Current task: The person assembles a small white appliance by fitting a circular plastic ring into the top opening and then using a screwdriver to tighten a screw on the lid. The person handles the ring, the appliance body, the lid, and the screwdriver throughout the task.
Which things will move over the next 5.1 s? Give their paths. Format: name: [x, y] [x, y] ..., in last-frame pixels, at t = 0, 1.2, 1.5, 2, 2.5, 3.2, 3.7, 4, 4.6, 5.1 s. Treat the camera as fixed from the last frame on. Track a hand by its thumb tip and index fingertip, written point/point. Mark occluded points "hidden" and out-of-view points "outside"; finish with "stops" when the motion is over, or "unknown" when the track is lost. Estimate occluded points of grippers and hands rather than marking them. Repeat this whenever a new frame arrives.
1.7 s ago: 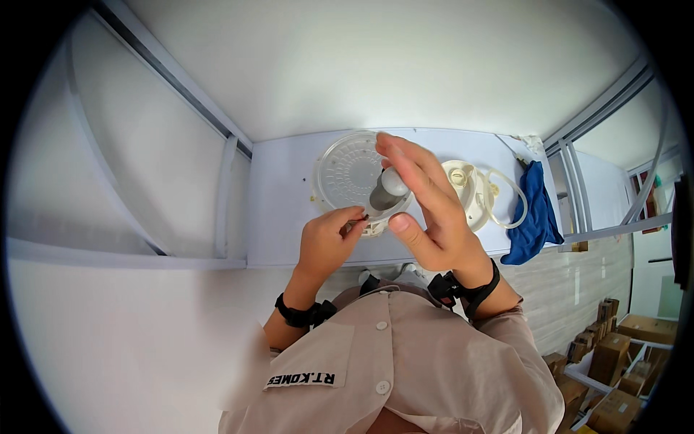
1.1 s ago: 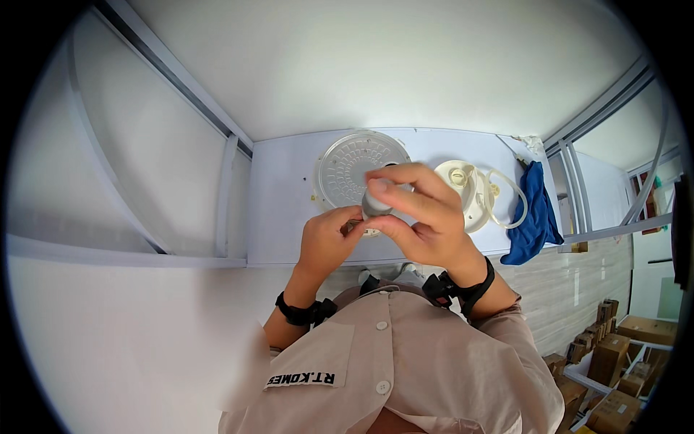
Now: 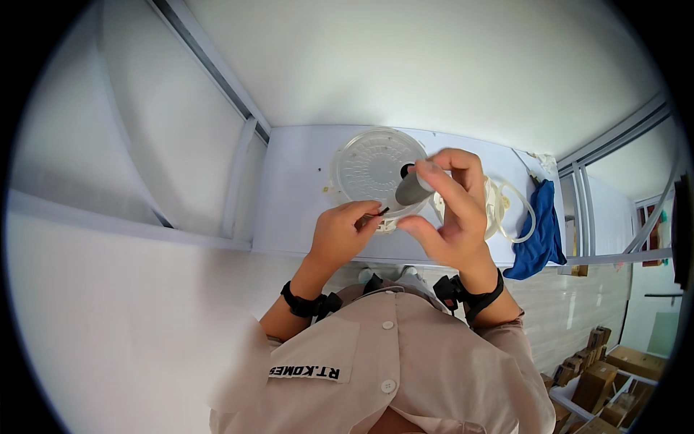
gray-handled screwdriver: [408, 193] [400, 191] [397, 190] [401, 200] [446, 190] [442, 217] [402, 228] [412, 219] [436, 207] [443, 200]
left hand: [376, 219]/[376, 205] [380, 220]/[379, 207] [380, 220]/[379, 206] [380, 218]/[378, 203] [361, 185]/[358, 171] [353, 156]/[352, 155] [345, 158]/[343, 157] [340, 173]/[338, 172] [367, 210]/[362, 206] [389, 212]/[389, 208]
right hand: [400, 212]/[415, 164] [399, 203]/[403, 170] [389, 208]/[398, 166] [396, 213]/[405, 171] [455, 186]/[495, 152] [435, 215]/[446, 176] [384, 231]/[390, 209] [387, 229]/[402, 207] [420, 214]/[425, 189] [428, 200]/[433, 179]

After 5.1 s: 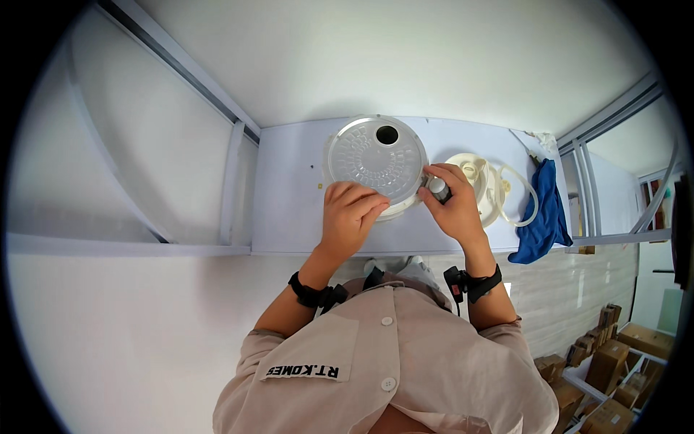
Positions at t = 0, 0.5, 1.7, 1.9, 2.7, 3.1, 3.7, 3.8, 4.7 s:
gray-handled screwdriver: [439, 190] [442, 193] [441, 195] [441, 195] [440, 196] [440, 195] [439, 194] [439, 194] [473, 198]

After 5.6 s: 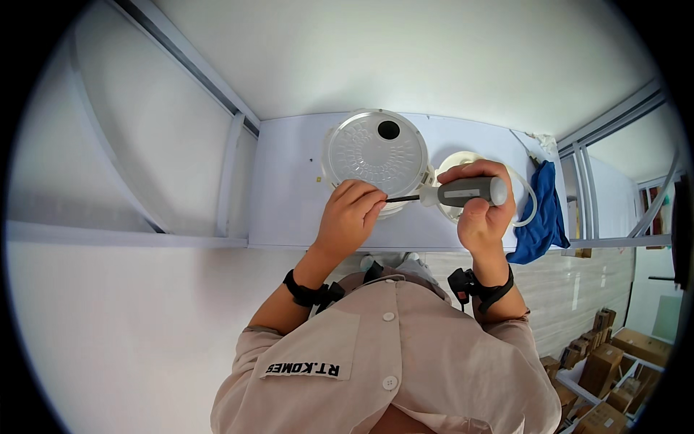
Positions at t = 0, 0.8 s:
gray-handled screwdriver: [448, 194] [425, 187]
right hand: [469, 210]/[465, 166] [406, 224]/[439, 142]

